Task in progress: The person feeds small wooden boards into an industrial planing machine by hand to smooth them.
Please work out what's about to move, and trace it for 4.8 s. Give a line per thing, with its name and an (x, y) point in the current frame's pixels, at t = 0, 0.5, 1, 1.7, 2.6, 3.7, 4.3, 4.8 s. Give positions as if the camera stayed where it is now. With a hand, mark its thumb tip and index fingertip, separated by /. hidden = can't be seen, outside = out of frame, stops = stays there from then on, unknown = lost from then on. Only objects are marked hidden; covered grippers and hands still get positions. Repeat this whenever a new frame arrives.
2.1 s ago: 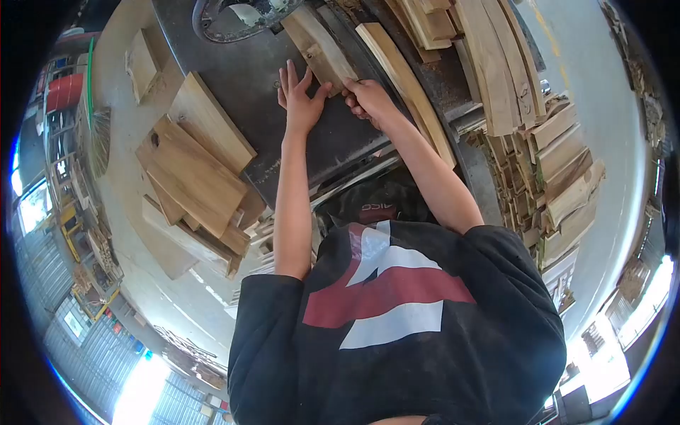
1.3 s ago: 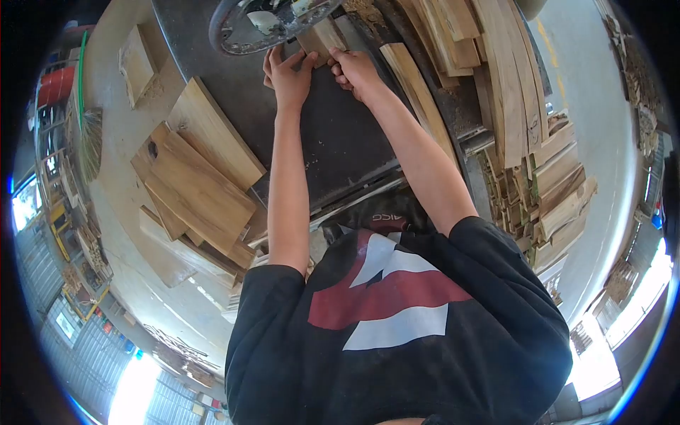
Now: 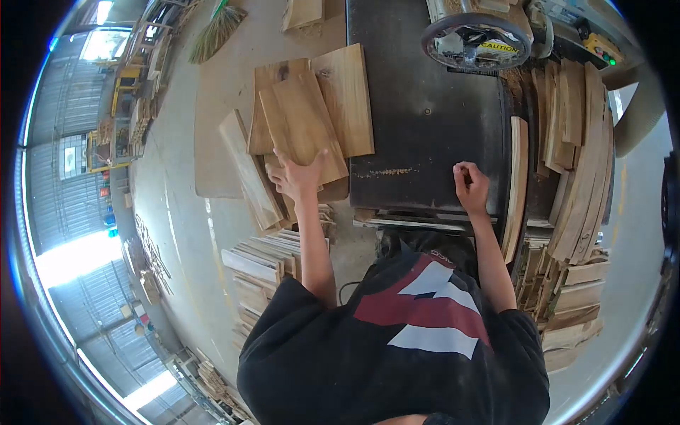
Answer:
wide honey-colored wooden board: (303, 127) (350, 120) (425, 141) (471, 113) hidden hidden hidden hidden
wide tan wooden board: (345, 98) (345, 98) (345, 98) (345, 98) (345, 100) (470, 136) (471, 98) (468, 89)
left hand: (323, 154)/(271, 152) (299, 167)/(336, 138) (442, 199)/(411, 166) (460, 169)/(461, 141) (355, 118)/(327, 101) (441, 202)/(450, 182) (448, 140)/(446, 113) (449, 118)/(434, 100)
right hand: (457, 167)/(458, 166) (440, 189)/(439, 194) (448, 229)/(447, 223) (491, 165)/(478, 175) (481, 73)/(475, 78) (491, 196)/(475, 205) (494, 133)/(481, 144) (494, 111)/(481, 122)

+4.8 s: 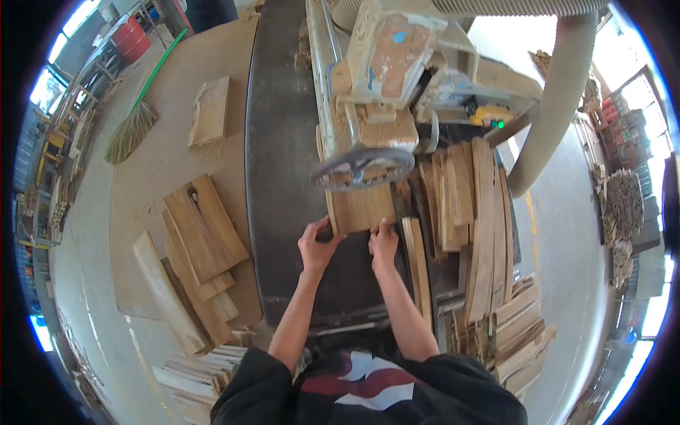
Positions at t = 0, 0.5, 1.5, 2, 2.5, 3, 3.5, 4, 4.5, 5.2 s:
wide tan wooden board: (359, 200) (360, 203) (309, 107) (309, 107) hidden hidden hidden hidden hidden hidden
wooden board with wavy bark edge: (209, 110) (209, 110) (209, 110) (211, 107) (275, 142) (343, 262) (306, 260) (278, 262) stops
short narrow wooden board: hidden hidden hidden hidden (247, 36) (228, 184) (268, 196) (386, 244) (391, 228) (380, 188)
left hand: (344, 235)/(328, 221) (337, 236)/(324, 217) (281, 159)/(271, 149) (224, 126)/(200, 114) (301, 180)/(260, 159) (266, 219)/(244, 207) (275, 214)/(264, 206) (383, 262)/(374, 249) (385, 265)/(384, 240) (378, 208)/(374, 196)
right hand: (385, 217)/(374, 231) (385, 218)/(375, 231) (381, 249)/(375, 246) (375, 245)/(377, 241) (376, 246)/(377, 242) (375, 303)/(386, 287) (345, 304)/(341, 290) (378, 288)/(362, 303) (370, 293)/(362, 300) (369, 294)/(361, 301)

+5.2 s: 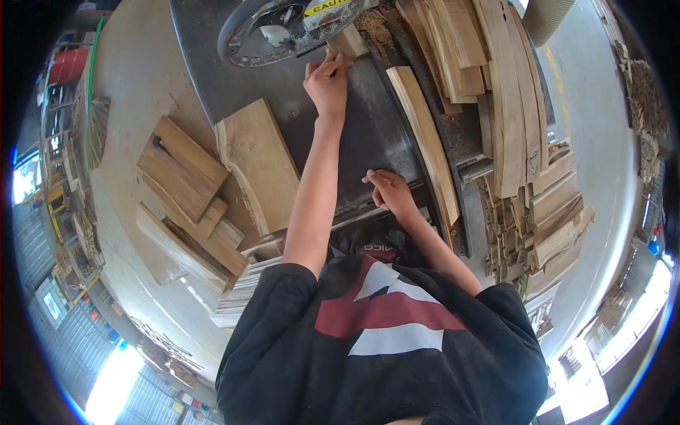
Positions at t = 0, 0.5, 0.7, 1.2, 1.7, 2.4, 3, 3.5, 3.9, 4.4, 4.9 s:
wooden board with wavy bark edge: (258, 166) (258, 166) (258, 166) (300, 150) (350, 100) (337, 69) (331, 63) (331, 67) (315, 52) hidden hidden
light rectangular wooden board: hidden (169, 22) (169, 22) (169, 22) (169, 22) (169, 22) (169, 22) (169, 22) (169, 22) (165, 16) (245, 71)
left hand: (353, 66)/(342, 52) (340, 36)/(332, 54) (309, 87)/(295, 91) (310, 206)/(278, 195) (352, 172)/(327, 136) (318, 100)/(292, 74) (313, 104)/(298, 91) (307, 96)/(298, 95) (283, 58)/(281, 60) (179, 27)/(169, 35) (288, 119)/(262, 105)
right hand: (370, 173)/(364, 184) (370, 172)/(364, 184) (369, 173)/(364, 186) (345, 201)/(361, 220) (394, 143)/(382, 162) (361, 69)/(350, 90) (362, 73)/(349, 91) (355, 60)/(343, 79) (323, 72)/(324, 56) (330, 111)/(334, 83) (319, 110)/(321, 104)

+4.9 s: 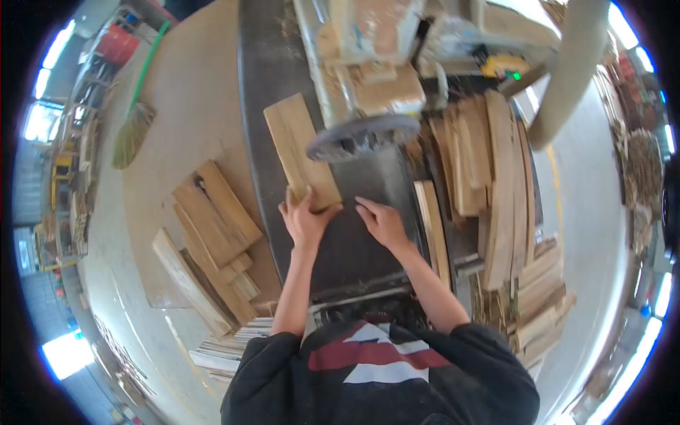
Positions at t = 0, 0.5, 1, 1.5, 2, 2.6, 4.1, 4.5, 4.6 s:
light rectangular wooden board: (301, 152) (384, 201) (386, 175) (380, 156) hidden hidden hidden hidden hidden
brown wooden board with pale edge: hidden (286, 49) (286, 49) (286, 49) (286, 49) (204, 53) (418, 208) (387, 170) (384, 177)
left hand: (329, 205)/(310, 188) (375, 264)/(384, 244) (376, 223)/(383, 202) (366, 178)/(358, 167) (281, 134)/(267, 134) (228, 78)/(212, 79) (381, 228)/(360, 187) (371, 186)/(352, 171) (367, 178)/(348, 170)
right hand: (359, 207)/(361, 201) (396, 257)/(387, 277) (400, 211)/(391, 224) (386, 167)/(379, 179) (371, 196)/(373, 185) (377, 207)/(380, 200) (402, 214)/(393, 227) (389, 169)/(382, 185) (387, 163)/(380, 179)

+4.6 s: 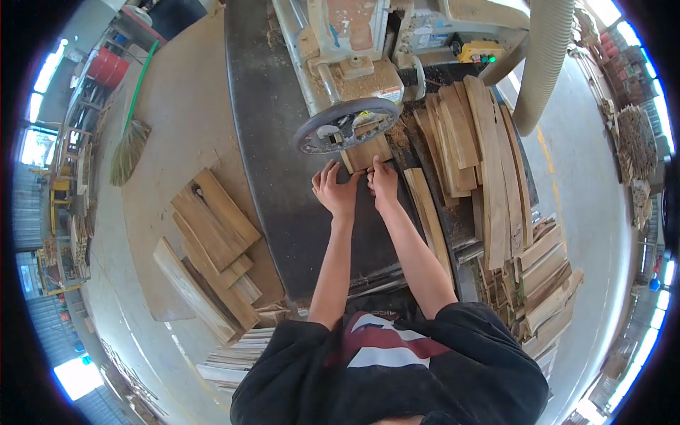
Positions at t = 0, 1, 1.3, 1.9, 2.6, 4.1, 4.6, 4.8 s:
wooden board with wavy bark edge: hidden hidden hidden hidden hidden (223, 69) (225, 109) (259, 170)
wooden board with dark knot: (216, 219) (217, 212) (236, 206) (328, 215) (362, 202) (325, 142) hidden hidden
left hand: (358, 172)/(339, 165) (249, 223)/(202, 232) (266, 229)/(217, 225) (342, 281)/(318, 258) (353, 267)/(332, 234) (246, 96)/(216, 94) (257, 139)/(235, 133) (293, 211)/(270, 196)
right hand: (375, 155)/(371, 171) (365, 223)/(367, 209) (368, 224)/(368, 212) (368, 248)/(371, 232) (391, 252)/(388, 267) (356, 188)/(358, 170) (355, 185)/(359, 170) (355, 183)/(358, 170)

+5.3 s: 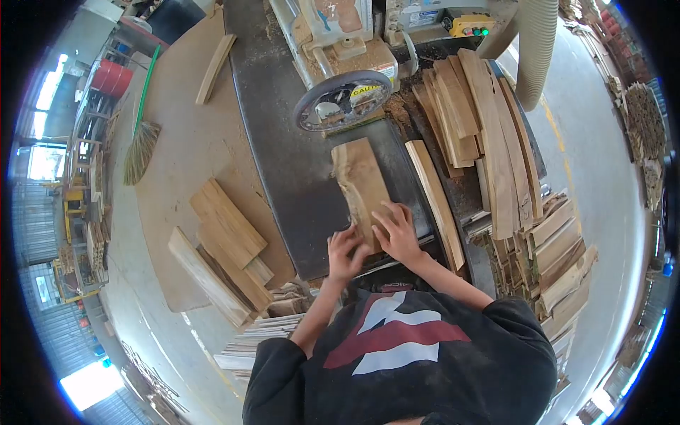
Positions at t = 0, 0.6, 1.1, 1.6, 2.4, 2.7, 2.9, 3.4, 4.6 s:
wooden board with wavy bark edge: (362, 191) (373, 186) (365, 183) (382, 159) (365, 127) (367, 130) (367, 128) (364, 106) hidden
narrow wooden slat with pale edge: hidden hidden hidden hidden (241, 50) (241, 50) (241, 50) (241, 50) (239, 71)
left hand: (369, 248)/(362, 235) (324, 138)/(317, 135) (324, 129)/(319, 134) (391, 211)/(372, 176) (369, 154)/(350, 143) (363, 160)/(353, 145) (362, 158)/(353, 149) (348, 143)/(340, 139) (264, 98)/(248, 101)
right hand: (377, 230)/(375, 215) (391, 225)/(387, 215) (386, 215)/(381, 208) (391, 230)/(390, 220) (384, 143)/(382, 160) (386, 144)/(379, 158) (386, 145)/(379, 157) (372, 115)/(365, 125) (378, 178)/(381, 173)

